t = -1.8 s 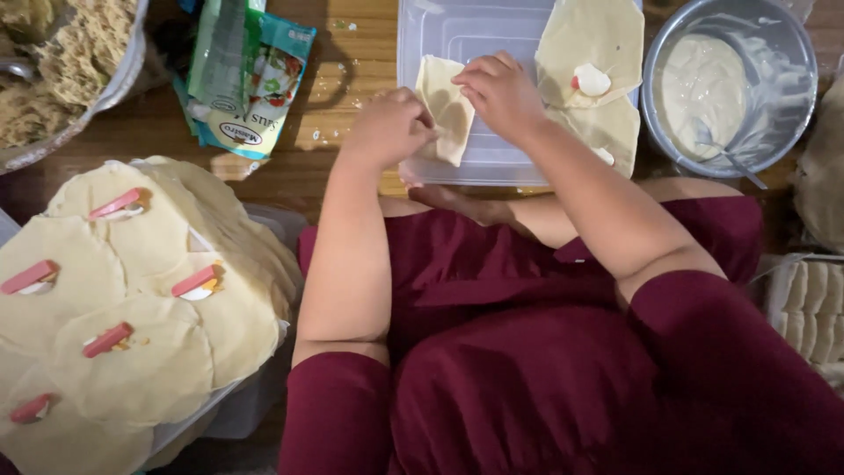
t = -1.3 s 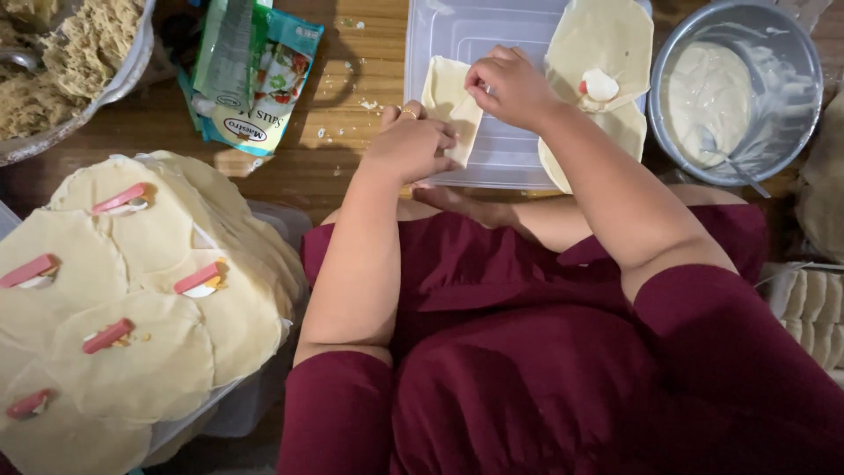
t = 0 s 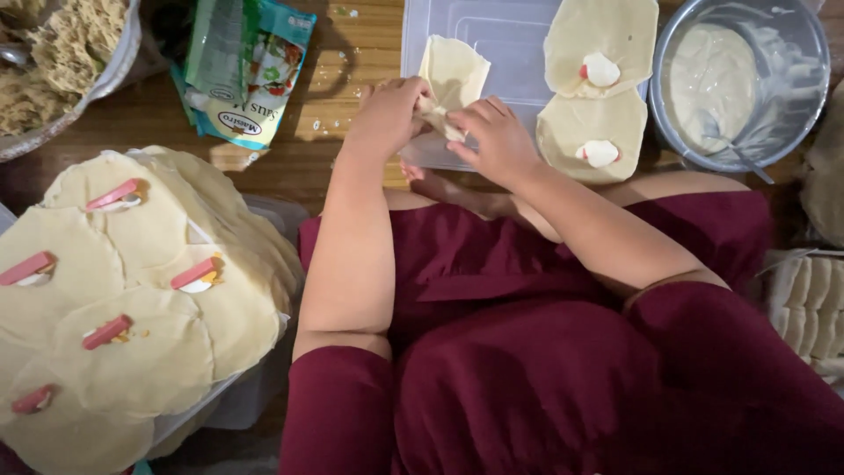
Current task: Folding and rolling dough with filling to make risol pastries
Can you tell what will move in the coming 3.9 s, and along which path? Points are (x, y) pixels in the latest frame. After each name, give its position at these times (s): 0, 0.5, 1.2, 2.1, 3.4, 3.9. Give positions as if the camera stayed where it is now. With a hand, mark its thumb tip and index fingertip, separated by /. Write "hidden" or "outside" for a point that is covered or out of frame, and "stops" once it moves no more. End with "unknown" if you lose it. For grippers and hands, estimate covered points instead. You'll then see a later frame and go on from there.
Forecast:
filled risol dough wrapper: (450, 90) (455, 79) (460, 64) (477, 62) (461, 43) (525, 103)
left hand: (422, 123)/(428, 105) (428, 111)/(432, 91) (434, 80)/(448, 55) (448, 57)/(463, 54) (387, 23)/(473, 13) (448, 39)/(547, 70)
right hand: (450, 147)/(450, 123) (456, 130)/(453, 101) (473, 91)/(468, 60) (498, 66)/(486, 57) (451, 123)/(456, 22) (532, 115)/(521, 95)

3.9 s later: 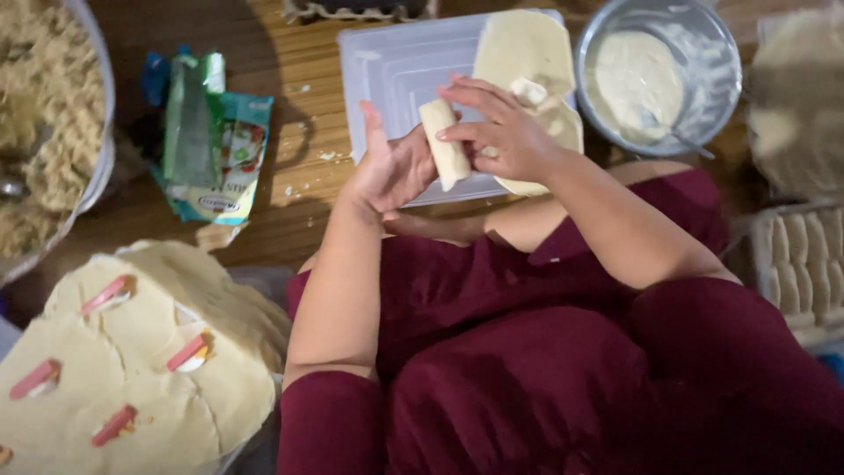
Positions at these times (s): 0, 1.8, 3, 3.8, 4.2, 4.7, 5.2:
filled risol dough wrapper: (446, 142) (837, 317) hidden hidden hidden hidden hidden
filled risol dough wrapper: (525, 59) (525, 59) (525, 59) (483, 85) (483, 84) (485, 81) (491, 84)
left hand: (362, 107)/(460, 111) (492, 131)/(497, 114) (372, 118)/(348, 107) (462, 115)/(467, 116) (449, 105)/(450, 100) (435, 121)/(439, 120) (477, 128)/(489, 109)
right hand: (458, 151)/(439, 137) (841, 313)/outside (529, 116)/(527, 106) (532, 89)/(531, 89) (514, 90)/(505, 81) (489, 113)/(468, 106) (547, 92)/(539, 100)

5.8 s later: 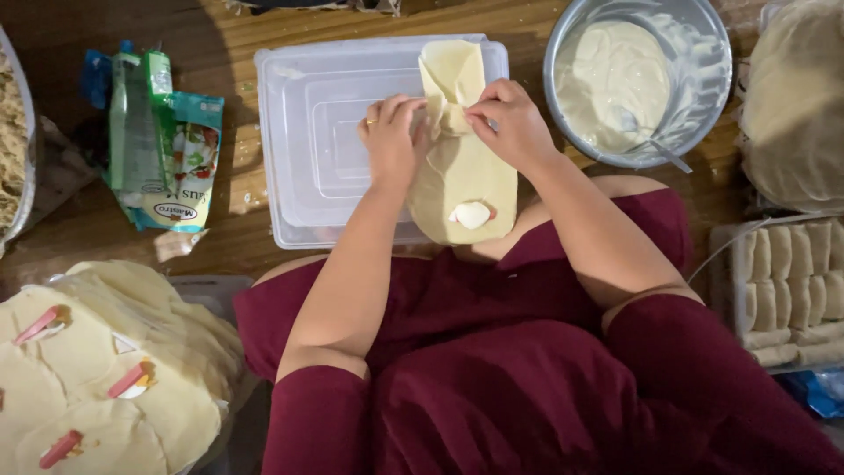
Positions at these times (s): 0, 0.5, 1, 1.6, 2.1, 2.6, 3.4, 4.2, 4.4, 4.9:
filled risol dough wrapper: (452, 90) (453, 81) (454, 81) (454, 84) (451, 78) (446, 78) (456, 67) (451, 65) (457, 59) (452, 67)
left hand: (422, 123)/(425, 105) (451, 127)/(443, 115) (454, 130)/(451, 109) (446, 127)/(439, 97) (442, 110)/(437, 88) (444, 98)/(423, 78) (440, 84)/(437, 53) (427, 62)/(423, 53) (436, 76)/(435, 15) (469, 62)/(463, 15)
right hand: (470, 116)/(470, 114) (468, 127)/(467, 112) (470, 127)/(472, 109) (472, 125)/(473, 100) (475, 100)/(468, 88) (474, 92)/(473, 86) (478, 72)/(457, 47) (489, 60)/(472, 35) (474, 62)/(466, 25) (462, 108)/(454, 20)

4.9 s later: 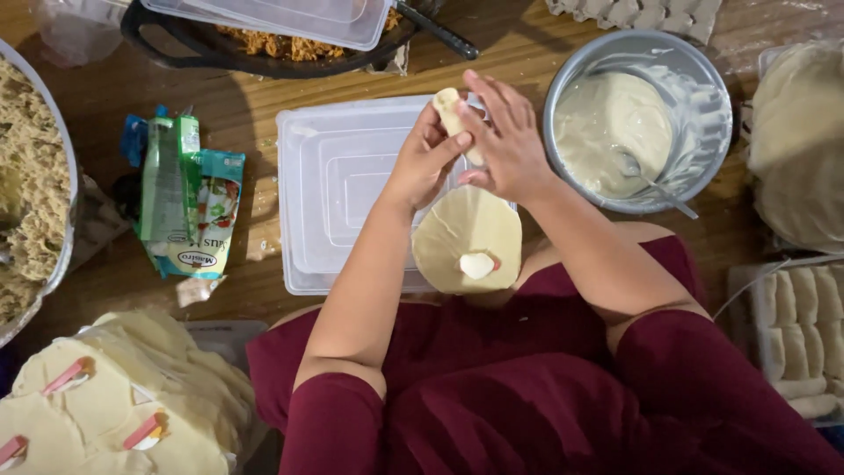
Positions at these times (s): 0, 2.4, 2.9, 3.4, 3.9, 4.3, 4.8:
filled risol dough wrapper: (459, 127) hidden hidden outside (700, 252) (622, 268) (615, 275)

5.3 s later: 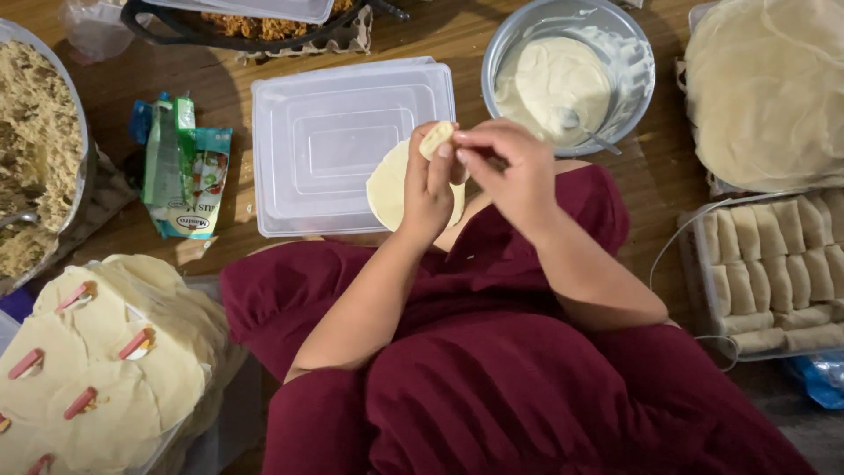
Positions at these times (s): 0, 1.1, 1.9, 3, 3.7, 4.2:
filled risol dough wrapper: (439, 140) (419, 157) stops
left hand: (442, 146)/(454, 130) (403, 134)/(403, 122) (391, 152)/(423, 146) (425, 140)/(426, 144) (393, 131)/(400, 126) (399, 131)/(413, 127)
right hand: (457, 154)/(455, 142) (435, 185)/(439, 159) (443, 174)/(429, 177) (447, 171)/(432, 165) (433, 182)/(434, 150) (443, 178)/(426, 159)

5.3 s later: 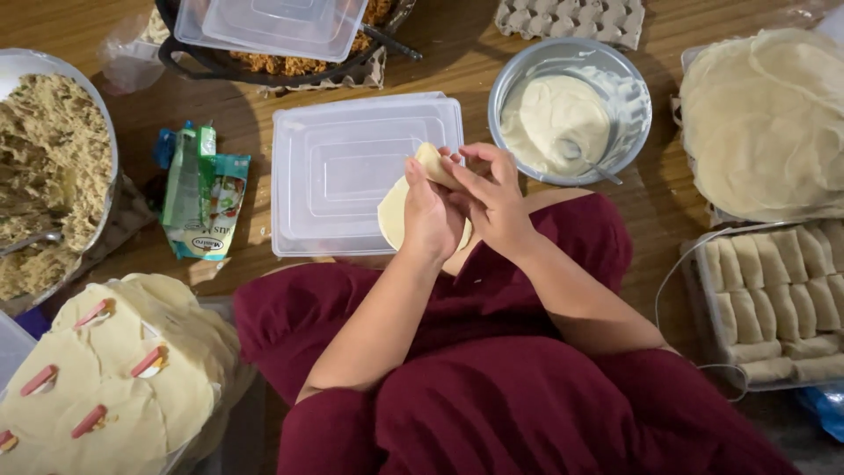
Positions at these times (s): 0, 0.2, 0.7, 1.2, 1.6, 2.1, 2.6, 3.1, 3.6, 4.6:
filled risol dough wrapper: (438, 166) (437, 165) (442, 182) (455, 210) (454, 218) (469, 229) (512, 208) outside outside hidden
left hand: (407, 166)/(449, 152) (419, 166)/(449, 150) (451, 176)/(433, 164) (448, 222)/(441, 190) (445, 235)/(441, 217) (459, 239)/(464, 215) (498, 194)/(474, 146) (358, 232)/(339, 213) (350, 248)/(337, 230) (384, 221)/(360, 200)
right hand: (472, 184)/(448, 174) (472, 182)/(454, 168) (465, 206)/(451, 173) (474, 220)/(456, 198) (472, 228)/(455, 208) (479, 242)/(475, 217) (514, 213)/(510, 195) outside outside (714, 115)/(747, 76)

